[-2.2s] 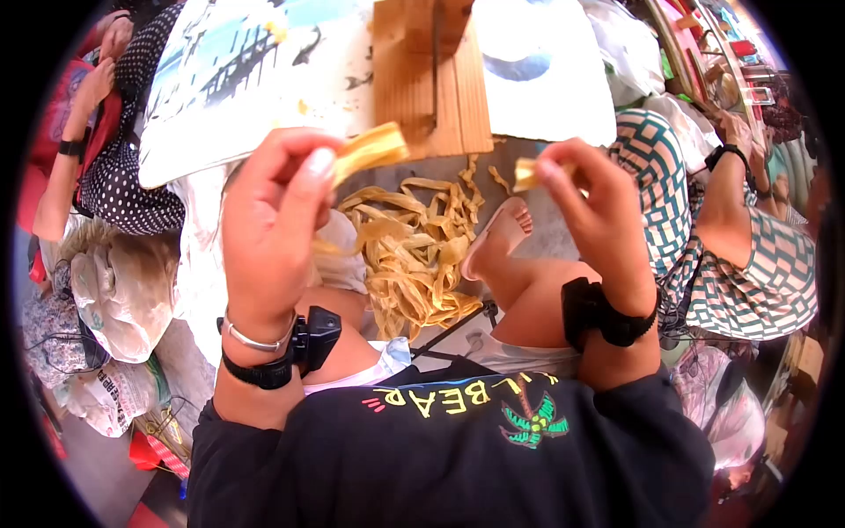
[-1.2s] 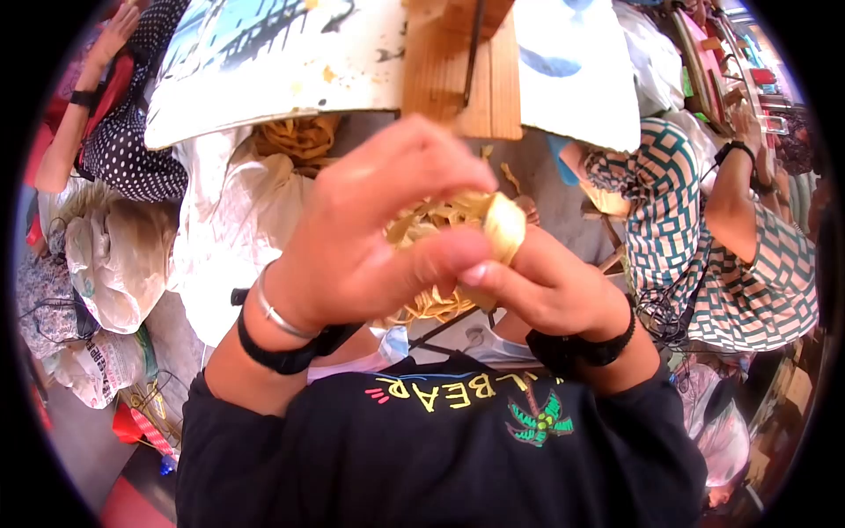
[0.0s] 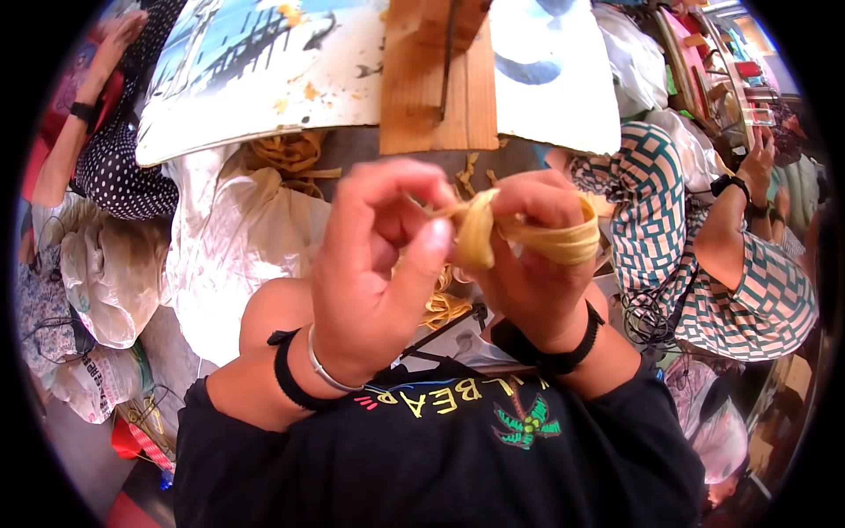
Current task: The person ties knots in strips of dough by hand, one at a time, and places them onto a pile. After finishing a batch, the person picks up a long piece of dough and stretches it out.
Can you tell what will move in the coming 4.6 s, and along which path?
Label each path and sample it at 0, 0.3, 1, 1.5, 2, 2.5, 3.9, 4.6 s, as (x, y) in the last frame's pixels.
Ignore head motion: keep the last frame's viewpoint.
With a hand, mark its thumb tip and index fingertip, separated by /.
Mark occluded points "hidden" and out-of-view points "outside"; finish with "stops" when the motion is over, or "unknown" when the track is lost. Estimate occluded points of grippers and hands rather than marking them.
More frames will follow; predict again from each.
long yellow dough strip: (508, 227) (507, 195) (477, 230) (414, 219) (432, 96) (367, 101) (459, 241) (486, 247)
left hand: (443, 227)/(432, 177) (435, 234)/(421, 252) (441, 250)/(445, 220) (410, 257)/(381, 165) (403, 107)/(387, 86) (378, 92)/(363, 95) (430, 243)/(422, 221) (435, 256)/(442, 194)
right hand: (481, 215)/(495, 199) (530, 182)/(516, 155) (532, 177)/(492, 208) (452, 282)/(461, 323) (482, 98)/(498, 79) (503, 139)/(518, 123) (476, 203)/(429, 241) (462, 277)/(465, 246)

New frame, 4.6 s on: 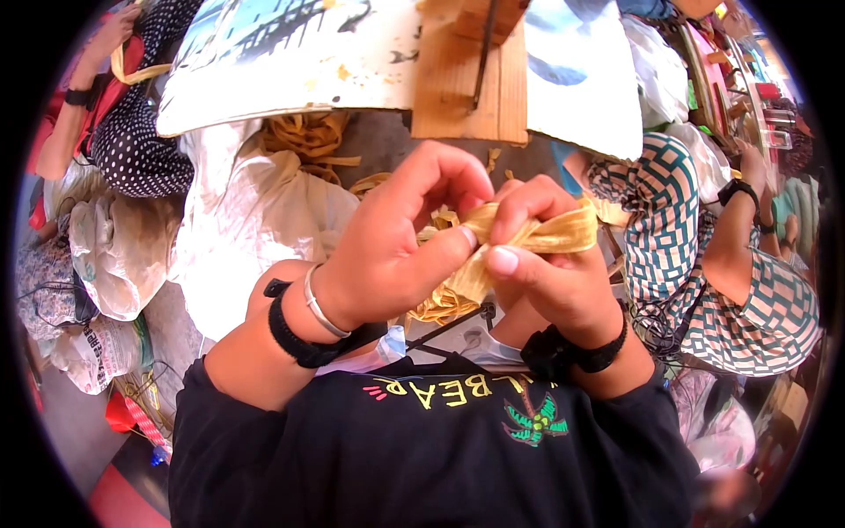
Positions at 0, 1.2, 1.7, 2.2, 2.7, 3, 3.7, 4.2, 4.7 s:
long yellow dough strip: (515, 234) (508, 233) (504, 213) (427, 174) (441, 124) (445, 45) (472, 117) (415, 333) (457, 170)
left hand: (463, 240)/(474, 179) (453, 224)/(453, 205) (472, 235)/(500, 198) (408, 185)/(396, 112) (440, 143)/(421, 113) (429, 38)/(415, 35) (462, 150)/(467, 99) (485, 285)/(474, 256) (426, 193)/(418, 183)
right hand: (490, 261)/(494, 231) (511, 221)/(512, 244) (520, 179)/(507, 207) (530, 127)/(500, 167) (496, 113)/(503, 87) (479, 47)/(489, 40) (440, 162)/(434, 126) (419, 350)/(428, 332) (467, 138)/(439, 142)

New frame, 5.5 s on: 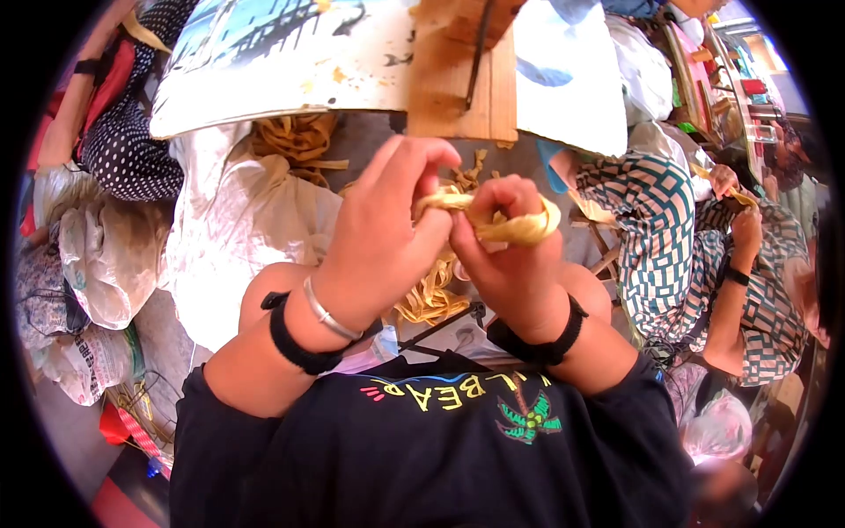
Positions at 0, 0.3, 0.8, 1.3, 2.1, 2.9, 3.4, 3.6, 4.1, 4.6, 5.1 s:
long yellow dough strip: (482, 218) (487, 205) (491, 214) (466, 217) (419, 210) (455, 231) (485, 145) (474, 69) (363, 81) (568, 182) (539, 321)
left hand: (435, 207)/(449, 158) (447, 211)/(448, 168) (458, 221)/(440, 217) (430, 230)/(451, 192) (449, 232)/(429, 139) (420, 195)/(429, 128) (461, 158)/(448, 140) (456, 70)/(440, 62) (356, 88)/(360, 86) (526, 261)/(488, 185) (431, 266)/(433, 248)
right hand: (454, 217)/(476, 201) (477, 208)/(500, 190) (505, 194)/(485, 191) (466, 204)/(468, 210) (467, 223)/(507, 288) (519, 205)/(521, 270) (524, 130)/(527, 123) (512, 64)/(523, 60) (574, 149)/(598, 129) (538, 228)/(518, 211) unknown

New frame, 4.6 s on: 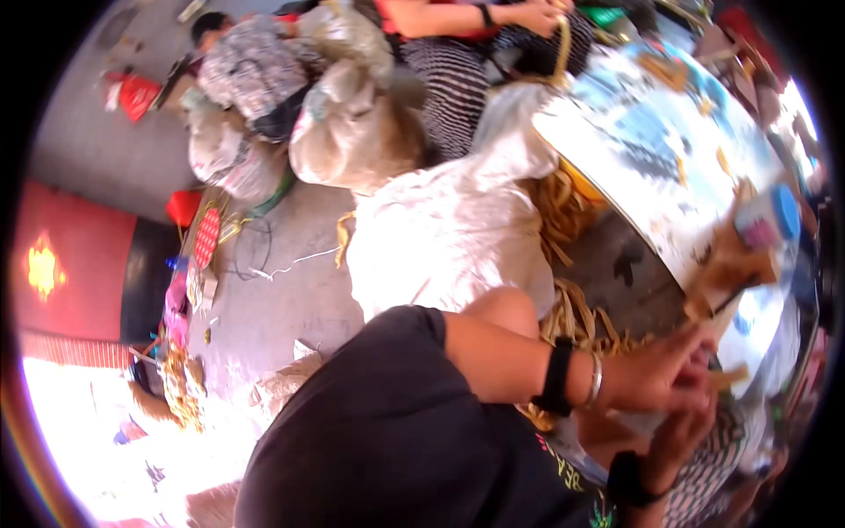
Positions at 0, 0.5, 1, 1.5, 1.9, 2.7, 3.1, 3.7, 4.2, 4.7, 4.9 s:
long yellow dough strip: (723, 379) (645, 447) (716, 513) (691, 474) (636, 410) (684, 396) (671, 383) (674, 396) (683, 401) (681, 390) (681, 398)
left hand: (698, 397)/(706, 359) (588, 376)/(594, 366) (752, 402)/(741, 347) (642, 482)/(637, 464) (679, 380)/(667, 371) (662, 386)/(665, 385) (658, 377)/(672, 364) (670, 380)/(677, 373) (665, 402)/(675, 380) (674, 392)/(684, 373) (670, 398)/(681, 383)

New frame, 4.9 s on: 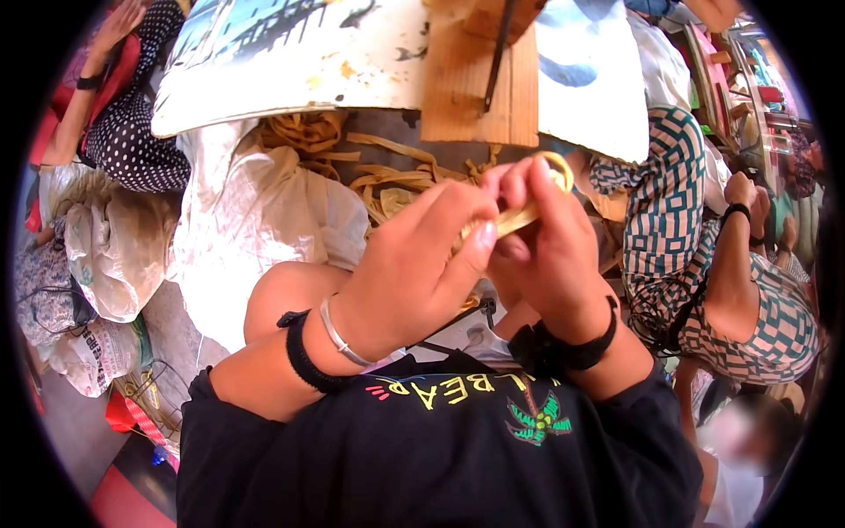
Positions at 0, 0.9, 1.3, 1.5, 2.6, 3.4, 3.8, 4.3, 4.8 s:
long yellow dough strip: (512, 219) (466, 244) (424, 247) (465, 233) (413, 135) (476, 252) (474, 228) (503, 228) (507, 232)
left hand: (489, 236)/(489, 203) (454, 265)/(468, 205) (371, 187)/(406, 176) (424, 222)/(438, 203) (401, 133)/(406, 129) (518, 286)/(526, 240) (454, 204)/(448, 192) (461, 238)/(461, 197) (480, 217)/(466, 209)
right hand: (547, 157)/(513, 195) (473, 232)/(487, 246) (486, 237)/(501, 289) (485, 241)/(485, 248) (579, 163)/(601, 142) (435, 325)/(444, 322) (492, 197)/(460, 258) (492, 244)/(487, 215) (479, 219)/(497, 196)

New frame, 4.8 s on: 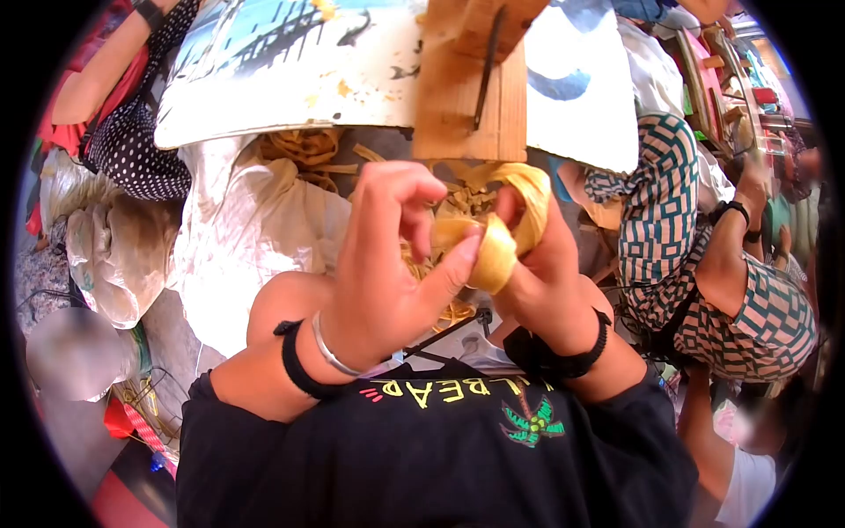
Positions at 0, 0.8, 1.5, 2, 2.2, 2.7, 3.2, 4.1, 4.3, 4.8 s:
long yellow dough strip: (495, 244) (510, 237) (400, 241) (478, 139) (476, 92) (462, 160) (480, 220) (510, 234) (508, 241) (499, 249)
left hand: (468, 231)/(455, 223) (492, 269)/(501, 214) (430, 271)/(410, 185) (447, 150)/(429, 127) (448, 86)/(432, 77) (428, 153)/(430, 119) (427, 187)/(423, 170) (467, 256)/(459, 218) (465, 272)/(464, 196) (454, 246)/(449, 177)
right hand: (469, 232)/(487, 209) (576, 167)/(558, 207) (510, 204)/(487, 250) (538, 129)/(543, 103) (514, 89)/(528, 78) (552, 206)/(570, 161) (659, 171)/(606, 152) (505, 251)/(504, 215) (506, 259)/(510, 226) (465, 248)/(486, 229)

